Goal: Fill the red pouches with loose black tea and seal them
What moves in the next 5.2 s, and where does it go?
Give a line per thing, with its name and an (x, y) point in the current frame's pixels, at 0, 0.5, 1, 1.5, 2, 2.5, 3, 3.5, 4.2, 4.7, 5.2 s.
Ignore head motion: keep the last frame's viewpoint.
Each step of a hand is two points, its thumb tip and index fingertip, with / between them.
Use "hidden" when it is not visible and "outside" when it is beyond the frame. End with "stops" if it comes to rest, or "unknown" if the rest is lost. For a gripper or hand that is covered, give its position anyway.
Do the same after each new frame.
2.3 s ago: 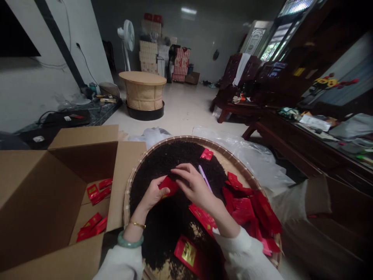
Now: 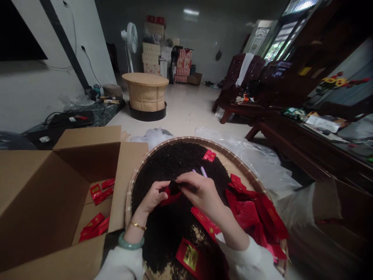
red tea pouch with gold label: (170, 194) (167, 199) (173, 193) (172, 193) (165, 203) (172, 189) (173, 190) (169, 190) (170, 192) (177, 187) (180, 186)
left hand: (167, 195)/(178, 189) (164, 211)/(179, 186) (168, 180)/(179, 193) (165, 187)/(177, 193) (157, 211)/(177, 205) (168, 183)/(176, 188) (169, 186)/(177, 190) (162, 185)/(172, 189) (168, 178)/(176, 188) (182, 210)/(180, 200) (183, 205)/(179, 199)
right hand: (182, 187)/(174, 186) (190, 185)/(184, 183) (179, 187)/(181, 191) (192, 179)/(187, 184) (181, 198)/(174, 194) (190, 179)/(183, 170) (183, 181)/(177, 179) (187, 182)/(185, 178) (174, 187)/(175, 188) (181, 172)/(183, 181) (185, 173)/(190, 182)

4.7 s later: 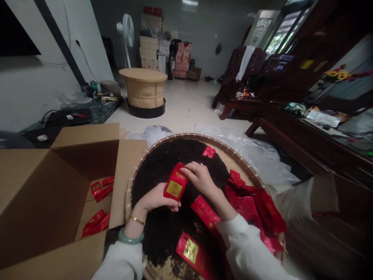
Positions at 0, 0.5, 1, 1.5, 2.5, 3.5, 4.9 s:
red tea pouch with gold label: (176, 184) (179, 182) (170, 196) (166, 203) (170, 195) (178, 187) (170, 199)
left hand: (181, 206)/(179, 196) (182, 201)/(179, 195) (169, 178)/(180, 187) (156, 222)/(181, 202) (164, 184)/(174, 190) (181, 208)/(183, 201) (174, 182)/(181, 177)
right hand: (180, 168)/(182, 178) (184, 169)/(189, 178) (174, 185)/(172, 186) (186, 207)/(179, 209) (184, 172)/(185, 172) (178, 172)/(180, 170) (174, 178)/(175, 182)

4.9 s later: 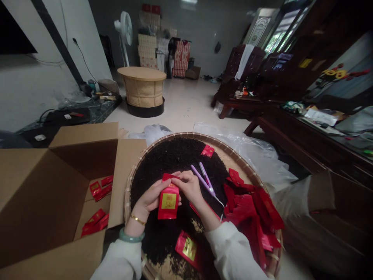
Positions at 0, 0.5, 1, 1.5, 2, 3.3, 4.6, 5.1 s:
red tea pouch with gold label: (169, 198) (168, 198) (169, 205) (170, 197) (171, 198) (167, 204) (176, 185) (178, 191)
purple handheld heat sealer: (204, 180) (201, 174) (186, 185) (188, 184) (188, 176) (178, 185) (197, 166) (189, 172)
left hand: (173, 181)/(180, 176) (173, 189)/(182, 181) (177, 191)/(183, 194) (177, 193)/(181, 190) (177, 191)/(181, 190) (176, 182)/(177, 182) (175, 170)/(187, 188) (178, 174)/(189, 190)
right hand: (173, 177)/(174, 181) (201, 178)/(204, 171) (189, 191)/(184, 182) (191, 185)/(186, 181) (190, 185)/(186, 175) (180, 187)/(175, 184) (194, 171)/(191, 166) (187, 174)/(183, 174)

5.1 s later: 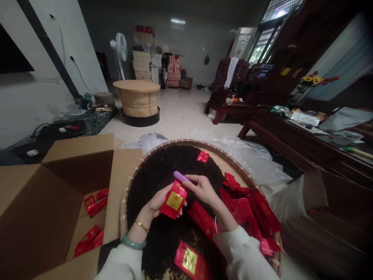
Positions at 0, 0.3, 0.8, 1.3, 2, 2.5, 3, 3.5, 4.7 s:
red tea pouch with gold label: (174, 200) (175, 202) (174, 203) (173, 204) (171, 198) (171, 206) (135, 181) hidden hidden
red tea pouch with gold label: (202, 219) (202, 219) (202, 219) (202, 219) (202, 219) (202, 219) (202, 219) (193, 211) (185, 212)
left hand: (174, 182)/(185, 198) (175, 183)/(186, 196) (176, 183)/(185, 194) (179, 186)/(179, 192) (176, 183)/(171, 186) (178, 187)/(177, 188) (154, 175)/(166, 176) (163, 181)/(162, 174) (187, 201)/(188, 199)
right hand: (182, 182)/(178, 182) (182, 183)/(178, 183) (181, 184)/(177, 184) (179, 186)/(176, 185) (183, 182)/(182, 182) (177, 189)/(176, 193) (171, 178)/(165, 171) (198, 220)/(195, 207) (193, 201)/(188, 188)

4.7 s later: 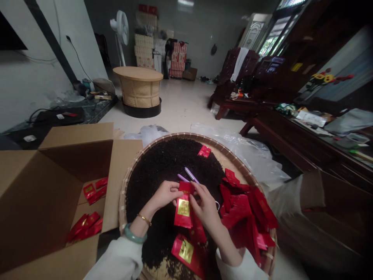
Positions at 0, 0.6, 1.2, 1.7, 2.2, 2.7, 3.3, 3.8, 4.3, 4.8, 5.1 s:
red tea pouch with gold label: (184, 205) (192, 208) (181, 208) (172, 207) (171, 209) (168, 214) (172, 209) (170, 200) (166, 194) (164, 188) (162, 185)
left hand: (187, 195)/(188, 193) (192, 204)/(193, 191) (184, 194)/(182, 200) (186, 188)/(187, 207) (188, 194)/(190, 205) (187, 195)/(194, 198) (186, 195)/(191, 197) (182, 190)/(185, 194) (171, 181)/(177, 185) (168, 175)/(175, 170) (165, 172)/(171, 164)
right hand: (192, 195)/(189, 182) (197, 192)/(197, 195) (185, 193)/(181, 196) (189, 197)/(183, 200) (179, 207)/(179, 207) (176, 207)/(178, 217) (186, 192)/(176, 193) (185, 181)/(175, 192) (170, 210)/(169, 195) (166, 223)/(159, 205) (172, 207)/(170, 198)

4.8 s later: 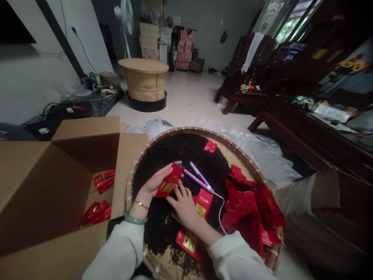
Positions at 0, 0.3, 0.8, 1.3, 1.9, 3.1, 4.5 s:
red tea pouch with gold label: (169, 181) (168, 178) (170, 181) (170, 165) (168, 172) (180, 170) (181, 182)
handful of loose black tea: hidden hidden hidden hidden (192, 180) (198, 165) hidden
left hand: (174, 168)/(181, 164) (170, 165)/(176, 158) (169, 176)/(174, 161) (161, 165)/(161, 165) (164, 173)/(171, 168) (179, 178)/(183, 181) (173, 179)/(179, 181)
right hand: (171, 213)/(164, 196) (176, 199)/(175, 191) (161, 213)/(162, 202) (175, 193)/(170, 188) (197, 170)/(191, 167) (201, 152)/(200, 154) (199, 175)/(199, 168)

